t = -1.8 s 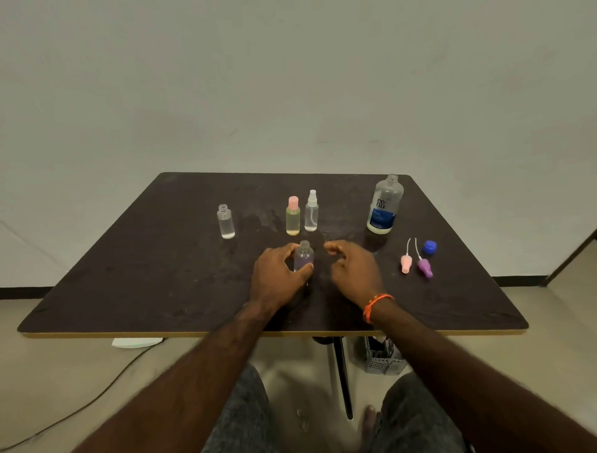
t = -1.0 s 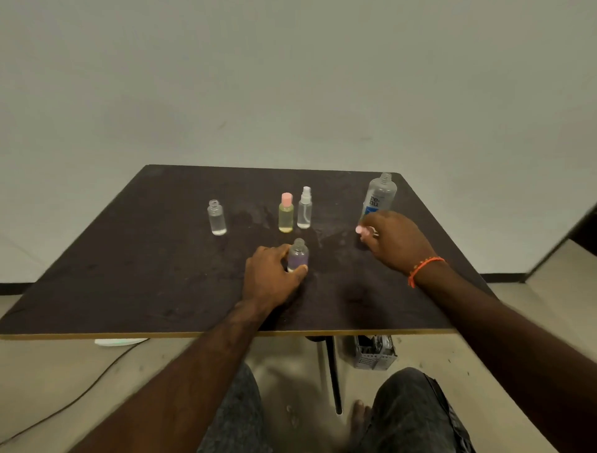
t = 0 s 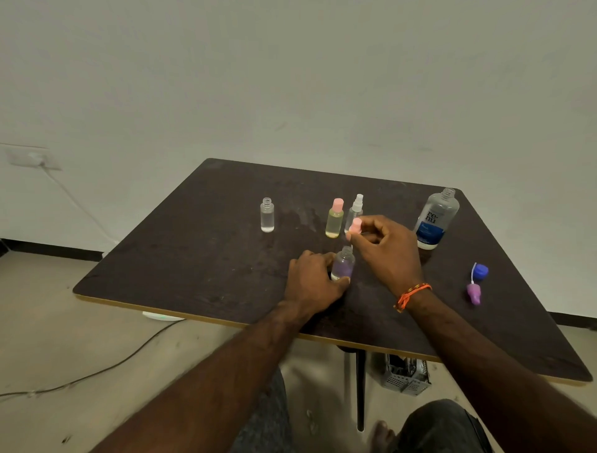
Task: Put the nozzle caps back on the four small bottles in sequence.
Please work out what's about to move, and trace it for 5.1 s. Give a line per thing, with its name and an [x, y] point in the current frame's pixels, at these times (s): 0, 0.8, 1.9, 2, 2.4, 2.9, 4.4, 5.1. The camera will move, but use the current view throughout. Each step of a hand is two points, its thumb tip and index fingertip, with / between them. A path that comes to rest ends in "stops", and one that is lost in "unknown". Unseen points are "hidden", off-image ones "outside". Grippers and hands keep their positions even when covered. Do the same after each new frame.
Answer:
small purple-tinted bottle: [343, 264] [343, 266] [343, 264] [342, 264] [343, 265] [342, 267] [311, 222] [311, 217]
pink spray nozzle cap: [354, 228] [350, 240] [347, 245] [347, 244] [347, 245] [348, 246] [312, 204] [313, 199]
left hand: [349, 273]/[339, 268] [351, 272]/[340, 262] [353, 270]/[346, 257] [353, 271]/[345, 258] [353, 271]/[344, 260] [352, 272]/[346, 261] [314, 224]/[308, 221] [310, 218]/[302, 215]
right hand: [353, 230]/[358, 217] [348, 240]/[350, 227] [343, 251]/[355, 217] [345, 248]/[355, 219] [346, 250]/[357, 221] [339, 256]/[360, 224] [322, 226]/[311, 224] [318, 225]/[313, 223]

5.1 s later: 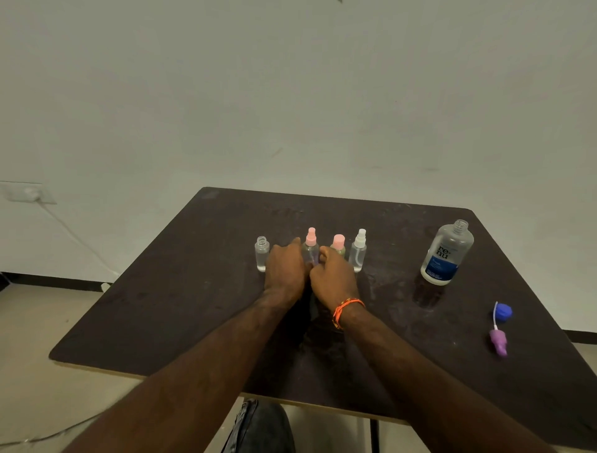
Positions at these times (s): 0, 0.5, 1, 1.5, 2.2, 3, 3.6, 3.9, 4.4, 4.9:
small clear bottle: [262, 254] [262, 254] [270, 256] [341, 292] [365, 310] [364, 309] [364, 308] [363, 308] [362, 305] [362, 310]
purple spray nozzle cap: [498, 341] [498, 341] [498, 341] [498, 341] [498, 341] [463, 299] [400, 265] [399, 263] [372, 281] [369, 287]
left hand: [308, 256]/[300, 252] [256, 262]/[242, 242] [272, 259]/[274, 249] [350, 297]/[349, 278] [370, 318]/[368, 296] [369, 320]/[366, 295] [371, 321]/[365, 300] [369, 321]/[363, 295] [369, 317]/[360, 312] [369, 314]/[351, 319]
right hand: [318, 267]/[312, 265] [278, 267]/[280, 249] [274, 267]/[266, 263] [350, 300]/[340, 293] [420, 314]/[412, 302] [452, 298]/[452, 299] [382, 260]/[389, 275] [380, 261]/[392, 277] [363, 288]/[369, 294] [346, 292]/[375, 298]

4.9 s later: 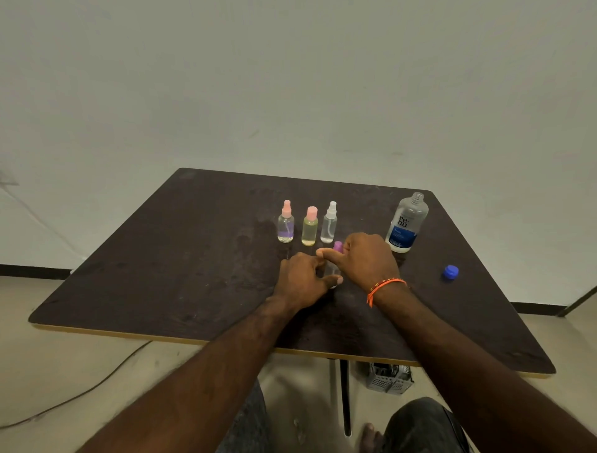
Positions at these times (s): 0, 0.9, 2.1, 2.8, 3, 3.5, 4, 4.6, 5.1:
small clear bottle: [332, 271] [332, 272] [297, 255] [258, 222] [260, 221] [263, 224] [271, 225] stops
purple spray nozzle cap: [338, 248] [337, 251] [300, 237] [258, 206] [260, 205] [262, 207] [273, 207] stops
small clear bottle with white nozzle: [329, 224] [329, 224] [329, 224] [329, 224] [329, 224] [329, 224] [319, 221] stops
left hand: [338, 275]/[322, 278] [341, 278]/[332, 274] [307, 258]/[300, 256] [264, 223]/[256, 223] [267, 229]/[259, 225] [284, 237]/[261, 212] [290, 232]/[276, 219] [280, 228]/[257, 190] [390, 252]/[373, 203]
right hand: [317, 252]/[343, 258] [327, 262]/[345, 232] [302, 253]/[302, 243] [258, 241]/[251, 225] [263, 242]/[260, 218] [317, 243]/[351, 211] [299, 237]/[322, 216] [330, 244]/[343, 217] [416, 244]/[433, 220]

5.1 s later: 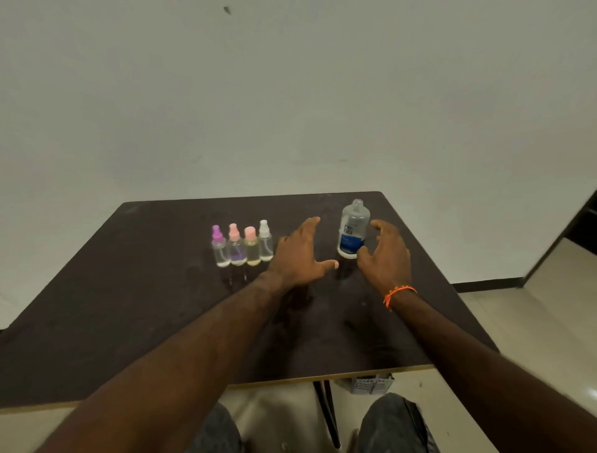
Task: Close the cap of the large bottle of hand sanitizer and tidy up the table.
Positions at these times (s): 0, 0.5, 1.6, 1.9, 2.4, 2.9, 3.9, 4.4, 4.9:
large sanitizer bottle with blue label: [354, 230] [354, 229] [289, 282] stops
blue screw cap: [400, 271] [400, 271] [400, 271] [400, 271] [399, 271] [347, 254] [288, 246] stops
left hand: [336, 263]/[315, 216] [360, 235]/[350, 210] [300, 295]/[288, 264] [300, 293]/[285, 260] [298, 296]/[284, 260] [297, 298]/[285, 266] [299, 297]/[287, 274] stops
right hand: [360, 251]/[372, 225] [368, 240]/[366, 221] [308, 288]/[306, 266] [333, 286]/[332, 265] [401, 278]/[399, 267] [344, 258]/[342, 243] [278, 254]/[291, 249] [278, 255]/[284, 241] [279, 258]/[281, 241]

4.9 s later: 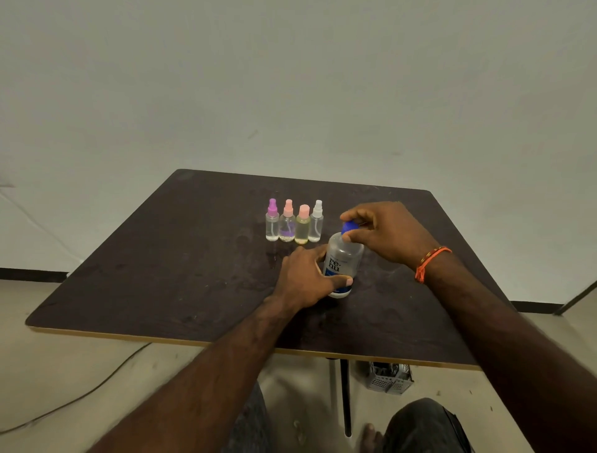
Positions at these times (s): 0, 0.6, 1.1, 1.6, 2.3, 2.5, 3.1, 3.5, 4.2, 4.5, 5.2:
large sanitizer bottle with blue label: [342, 264] [342, 264] [342, 264] [343, 264] [342, 265] [342, 266] [355, 259] [401, 254] [415, 257] stops
blue screw cap: [350, 227] [351, 226] [352, 226] [352, 229] [353, 226] [353, 227] [364, 224] [414, 221] [431, 227] stops
left hand: [354, 278]/[339, 251] [354, 278]/[339, 250] [354, 279]/[339, 253] [354, 280]/[338, 251] [353, 282]/[338, 255] [354, 282]/[338, 254] [366, 279]/[355, 255] [408, 273]/[397, 252] [358, 267]/[337, 237] [322, 257]/[308, 242] [286, 233]/[271, 217]
right hand: [342, 236]/[344, 220] [344, 234]/[348, 217] [343, 233]/[344, 213] [352, 237]/[341, 211] [341, 231]/[340, 212] [326, 234]/[347, 213] [354, 270]/[362, 241] [400, 262]/[410, 238] [390, 257]/[425, 238] [354, 264]/[365, 237] [303, 239]/[318, 218]

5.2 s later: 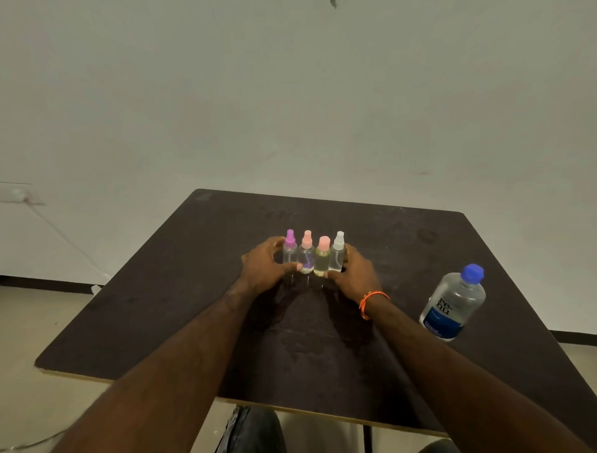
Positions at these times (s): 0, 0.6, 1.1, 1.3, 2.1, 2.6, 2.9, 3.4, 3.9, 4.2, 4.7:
small purple-tinted bottle: [306, 259] [300, 254] [276, 231] [272, 222] [262, 201] stops
pink spray nozzle cap: [307, 239] [301, 236] [277, 214] [273, 206] [261, 185] stops
small clear bottle: [290, 256] [284, 252] [262, 230] [259, 221] [250, 200] stops
purple spray nozzle cap: [290, 238] [284, 237] [261, 216] [259, 207] [248, 186] stops
small yellowish bottle with pink cap: [322, 257] [317, 251] [290, 223] [285, 213] [274, 197] stops
small clear bottle with white nozzle: [337, 254] [331, 247] [301, 224] [297, 214] [286, 197] stops
large sanitizer bottle with blue label: [451, 305] [451, 305] [451, 305] [451, 305] [451, 305] [451, 305] [451, 305] [451, 305] [451, 305] [447, 305] [468, 255]
blue screw cap: [472, 274] [472, 274] [472, 274] [472, 274] [472, 274] [472, 274] [472, 274] [472, 274] [472, 274] [471, 273] [491, 216]
left hand: [303, 267]/[288, 247] [297, 263]/[293, 252] [275, 239]/[273, 231] [271, 230]/[270, 221] [259, 209]/[261, 199] [260, 210]/[232, 192] [279, 244]/[257, 218] [316, 304]/[305, 262] [414, 346]/[403, 285] [440, 339]/[435, 279] [450, 278]/[463, 230]
right hand: [322, 273]/[338, 248] [315, 265]/[329, 244] [290, 236]/[299, 223] [287, 226]/[293, 214] [274, 211]/[280, 201] [290, 221]/[306, 193] [301, 251]/[309, 219] [338, 308]/[335, 272] [445, 345]/[457, 354] [474, 347]/[499, 315] [480, 270]/[488, 251]

